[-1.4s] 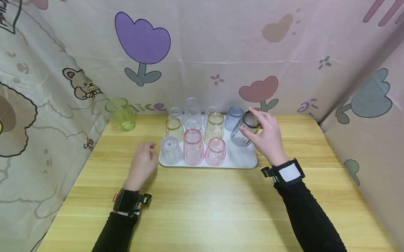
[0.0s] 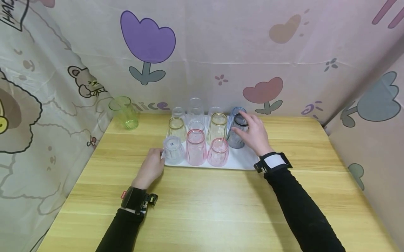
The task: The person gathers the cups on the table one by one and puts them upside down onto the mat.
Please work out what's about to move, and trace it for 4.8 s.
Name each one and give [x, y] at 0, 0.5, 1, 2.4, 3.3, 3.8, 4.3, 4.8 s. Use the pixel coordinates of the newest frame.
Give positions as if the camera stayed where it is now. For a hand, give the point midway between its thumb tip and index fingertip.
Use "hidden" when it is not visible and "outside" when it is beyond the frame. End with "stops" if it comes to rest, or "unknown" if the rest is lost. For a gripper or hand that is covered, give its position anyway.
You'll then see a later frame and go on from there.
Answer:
tall green glass: [125, 113] [125, 113] [125, 113] [123, 113] [131, 106] [146, 110] [172, 118] [193, 125]
right hand: [240, 120] [249, 116] [258, 126] [261, 150] [261, 150] [262, 150] [260, 139] [233, 140]

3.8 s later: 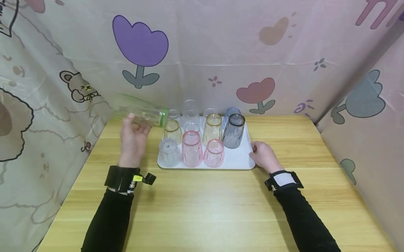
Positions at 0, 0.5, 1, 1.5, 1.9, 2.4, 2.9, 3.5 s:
tall green glass: [141, 113] [167, 120] [188, 127] [200, 134] [206, 133] [233, 131] [248, 139] [242, 147]
left hand: [135, 113] [160, 119] [181, 123] [195, 130] [195, 131] [167, 136] [148, 141] [157, 152]
right hand: [256, 149] [254, 138] [228, 141] [213, 145] [221, 142] [249, 133] [258, 131] [246, 138]

